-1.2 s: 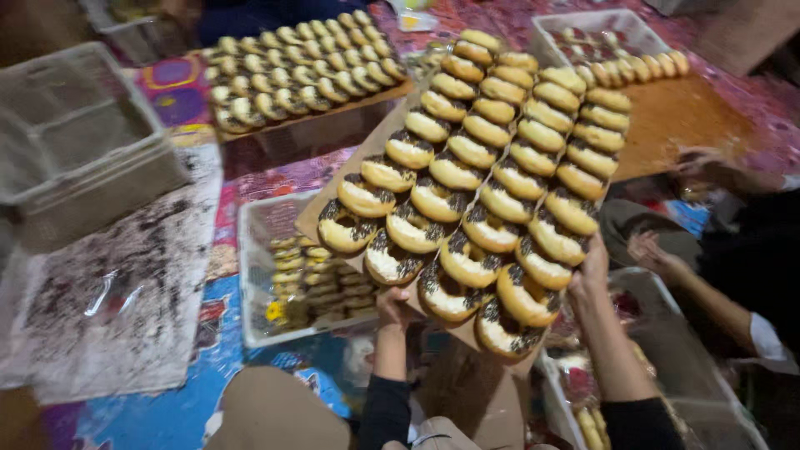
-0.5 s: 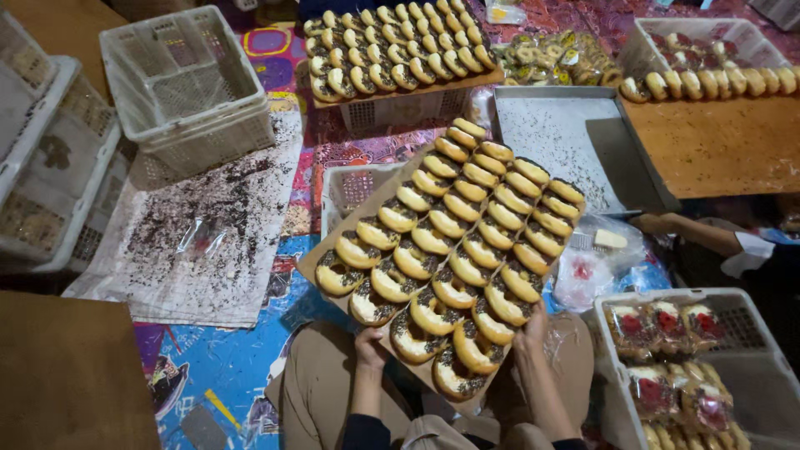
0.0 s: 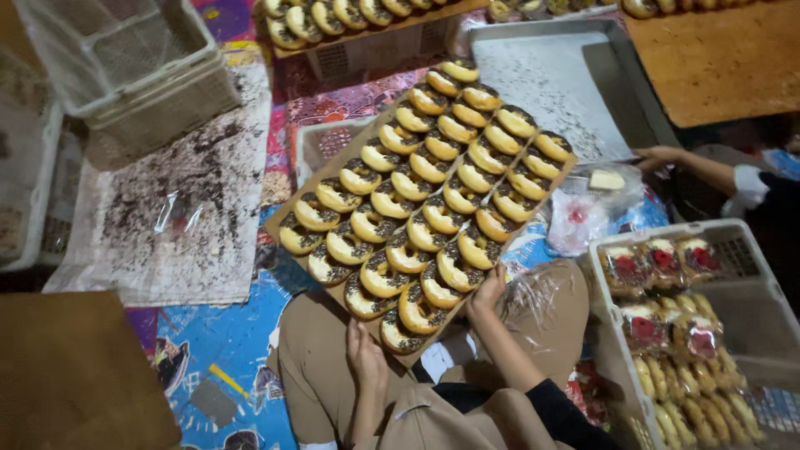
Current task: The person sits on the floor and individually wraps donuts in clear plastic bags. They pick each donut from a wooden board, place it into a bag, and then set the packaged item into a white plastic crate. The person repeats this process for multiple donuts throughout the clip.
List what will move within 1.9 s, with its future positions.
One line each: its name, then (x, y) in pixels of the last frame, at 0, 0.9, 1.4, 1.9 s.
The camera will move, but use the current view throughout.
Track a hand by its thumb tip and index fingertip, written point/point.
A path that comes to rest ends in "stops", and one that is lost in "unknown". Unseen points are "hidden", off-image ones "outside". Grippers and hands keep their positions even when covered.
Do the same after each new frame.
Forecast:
wooden board of sprinkled donuts: (421, 209) (391, 224) (392, 219) (385, 180)
left hand: (358, 322)/(354, 308) (320, 321)/(311, 312) (297, 303)/(290, 291) (259, 245)/(261, 235)
right hand: (492, 258)/(491, 243) (456, 81)/(462, 69) (447, 68)/(464, 73) (533, 139)/(518, 155)

